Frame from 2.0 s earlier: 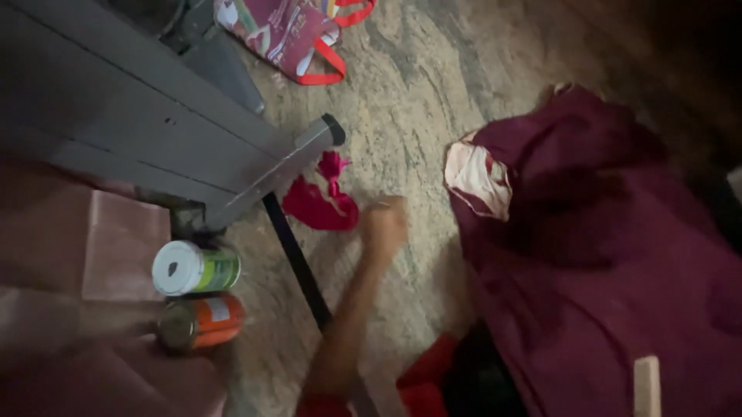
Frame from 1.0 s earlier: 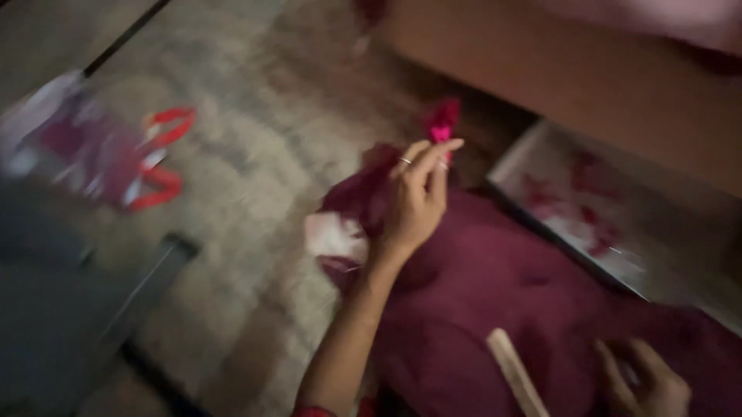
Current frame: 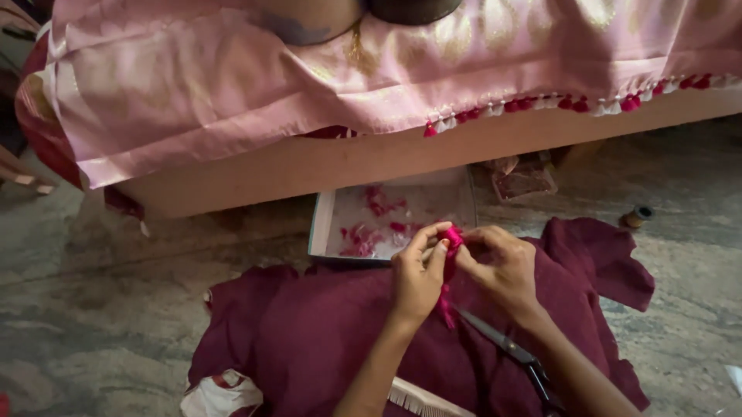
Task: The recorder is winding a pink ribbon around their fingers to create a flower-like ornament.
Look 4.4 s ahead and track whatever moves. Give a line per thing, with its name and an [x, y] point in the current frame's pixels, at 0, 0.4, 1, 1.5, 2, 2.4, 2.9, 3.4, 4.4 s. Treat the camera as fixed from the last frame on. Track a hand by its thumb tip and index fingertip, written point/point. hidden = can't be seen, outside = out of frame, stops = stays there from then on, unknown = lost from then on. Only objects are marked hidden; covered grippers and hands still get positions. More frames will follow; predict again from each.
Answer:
bright pink silk thread bundle: [449, 261] [447, 278] [441, 276] [455, 273] [458, 270] [465, 272] [423, 279] [542, 263] [547, 273]
peach plastic comb: [427, 402] [427, 402] [427, 402] [427, 402] [427, 402] [427, 402] [427, 402] [427, 402] [586, 291]
left hand: [444, 241]/[447, 225] [448, 267]/[442, 260] [444, 274]/[437, 268] [447, 267]/[444, 262] [442, 264]/[447, 259] [439, 257]/[446, 251] [392, 234]/[403, 235] [457, 265]/[446, 250] [476, 278]/[476, 271]
right hand: [457, 250]/[461, 234] [461, 265]/[461, 258] [461, 288]/[452, 265] [466, 274]/[462, 253] [474, 264]/[464, 252] [483, 260]/[475, 253] [454, 316]/[435, 323] [629, 262]/[620, 266] [573, 321]/[574, 311]

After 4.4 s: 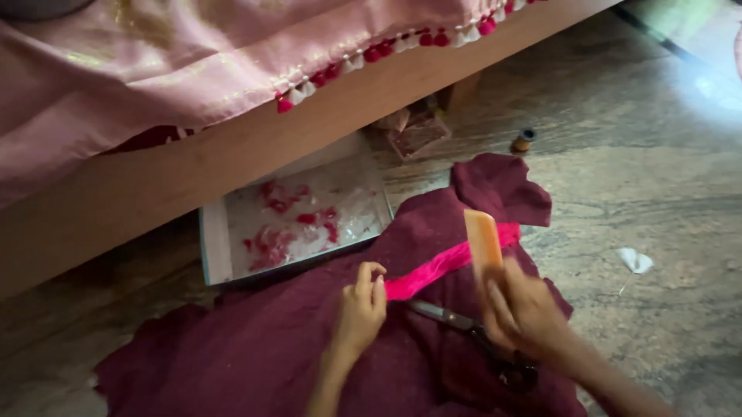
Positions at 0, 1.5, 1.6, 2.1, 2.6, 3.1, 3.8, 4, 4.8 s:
bright pink silk thread bundle: [446, 262] [442, 276] [444, 276] [439, 285] [428, 291] [431, 292] [431, 286] [423, 292] [423, 292]
peach plastic comb: [489, 269] [543, 205] [481, 238] [562, 234] [486, 240] [535, 243] [506, 213] [505, 227] [515, 235]
left hand: [384, 280]/[383, 272] [378, 309]/[376, 301] [377, 313]/[376, 305] [369, 325]/[367, 317] [358, 332]/[355, 322] [360, 334]/[357, 325] [364, 332]/[361, 324] [352, 337]/[349, 330] [346, 340]/[341, 332]
right hand: [488, 296]/[487, 285] [534, 233]/[533, 212] [522, 250]/[510, 217] [568, 224]/[565, 211] [508, 255]/[509, 243] [521, 256]/[515, 232] [510, 243]/[491, 227] [526, 233]/[529, 201] [513, 252]/[515, 214]

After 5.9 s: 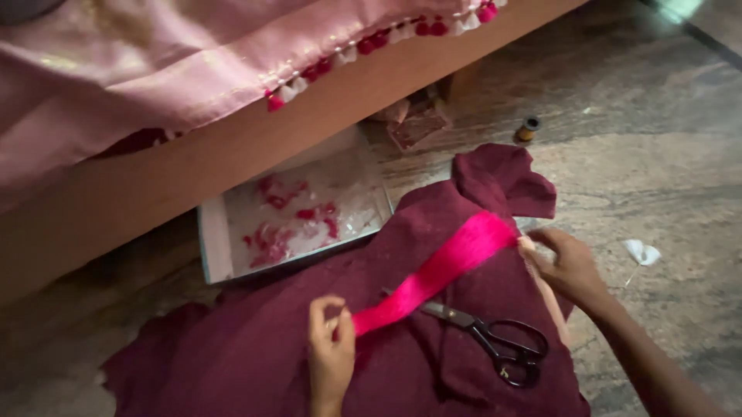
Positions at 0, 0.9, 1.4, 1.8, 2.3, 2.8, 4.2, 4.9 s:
bright pink silk thread bundle: [429, 278] [400, 282] [389, 320] [453, 274] [448, 273] [443, 275] [432, 277] [422, 285]
peach plastic comb: [546, 292] [575, 313] [575, 313] [575, 313] [555, 282] [535, 211] [481, 166] [463, 200]
left hand: [343, 313]/[338, 304] [421, 281]/[427, 271] [278, 237]/[307, 262] [362, 272]/[376, 279] [369, 280]/[388, 291] [378, 283]/[396, 297] [352, 315]/[366, 322] [347, 319]/[363, 326]
right hand: [521, 257]/[526, 230] [411, 274]/[403, 277] [490, 350]/[472, 355] [567, 251]/[579, 234] [545, 294]/[557, 280] [540, 258]/[534, 249] [522, 226]/[527, 199] [504, 236]/[491, 206]

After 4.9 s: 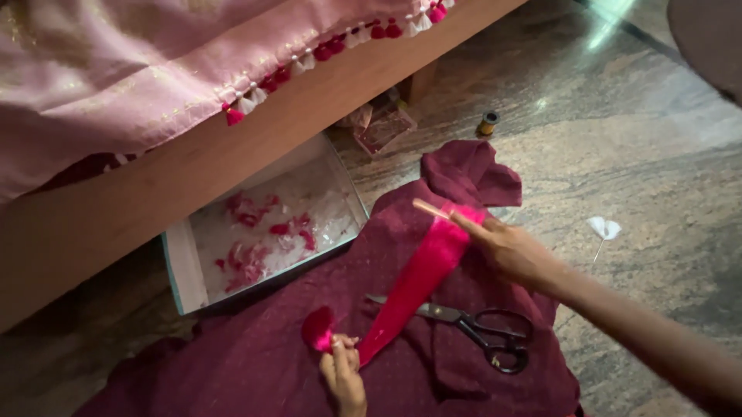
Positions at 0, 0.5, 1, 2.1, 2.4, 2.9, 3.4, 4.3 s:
peach plastic comb: [458, 221] [458, 214] [427, 271] [458, 221] [469, 209] [466, 217] [504, 203] [506, 196]
right hand: [485, 232]/[468, 204] [487, 226]/[463, 198] [462, 275]/[438, 260] [494, 245]/[470, 216] [502, 237]/[475, 204] [502, 232]/[482, 226] [503, 227]/[497, 208] [502, 229]/[498, 217]

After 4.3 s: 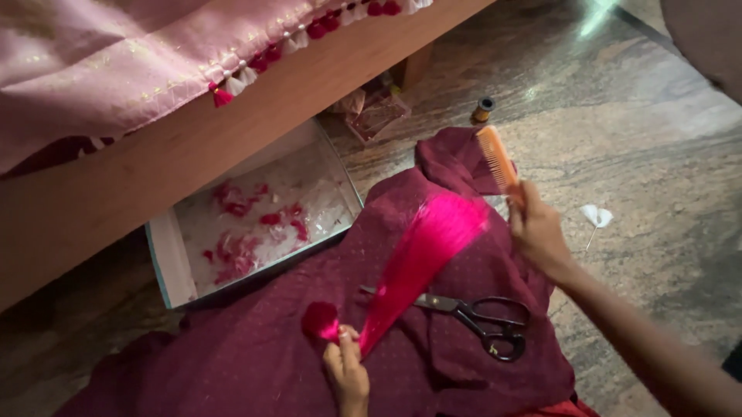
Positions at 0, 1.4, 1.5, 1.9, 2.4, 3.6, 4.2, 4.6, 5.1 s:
bright pink silk thread bundle: [405, 278] [401, 286] [371, 303] [385, 353] [310, 343] [215, 366] [250, 351] stops
peach plastic comb: [504, 176] [544, 314] stops
left hand: [345, 332]/[361, 340] [305, 278]/[333, 292] [283, 265]/[311, 276] [318, 346]/[387, 321] [189, 283]/[264, 205] [162, 298]/[283, 207] [155, 277]/[249, 189] [171, 278]/[275, 198] [182, 268]/[273, 195]
right hand: [499, 211]/[495, 200] [412, 295]/[400, 241] [390, 329]/[366, 282] [362, 337]/[371, 357] [406, 380]/[398, 368] [304, 329]/[274, 276] [308, 340]/[283, 302] [297, 331]/[279, 310] [303, 313]/[287, 303]

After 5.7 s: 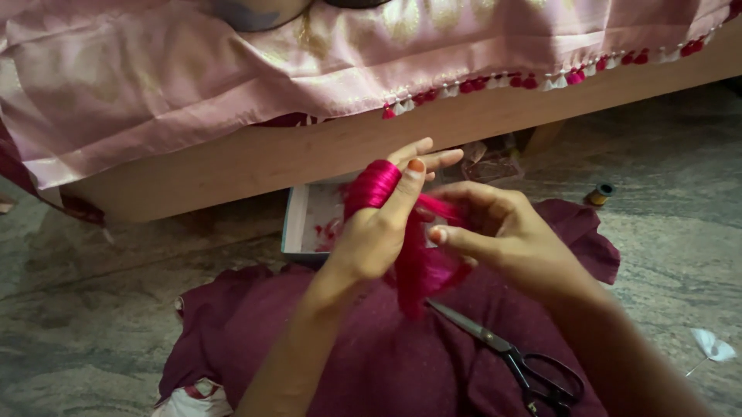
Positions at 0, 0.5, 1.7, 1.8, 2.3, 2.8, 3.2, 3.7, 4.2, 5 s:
bright pink silk thread bundle: [412, 237] [408, 236] [406, 230] [409, 233] [409, 237] [392, 231] [392, 239] [362, 217] [336, 226] [361, 232]
left hand: [410, 162]/[432, 140] [416, 168]/[431, 149] [399, 158]/[428, 140] [402, 161]/[429, 143] [410, 170]/[432, 152] [380, 158]/[406, 143] [394, 167]/[442, 180] [424, 197]/[436, 174] [299, 152]/[320, 144] [396, 174]/[406, 174]
right hand: [442, 229]/[429, 217] [444, 219]/[433, 215] [439, 230]/[425, 214] [428, 233]/[416, 207] [436, 217]/[423, 208] [446, 233]/[433, 236] [480, 388]/[448, 367] [464, 268]/[458, 256] [444, 265]/[434, 270] [457, 256]/[441, 238]

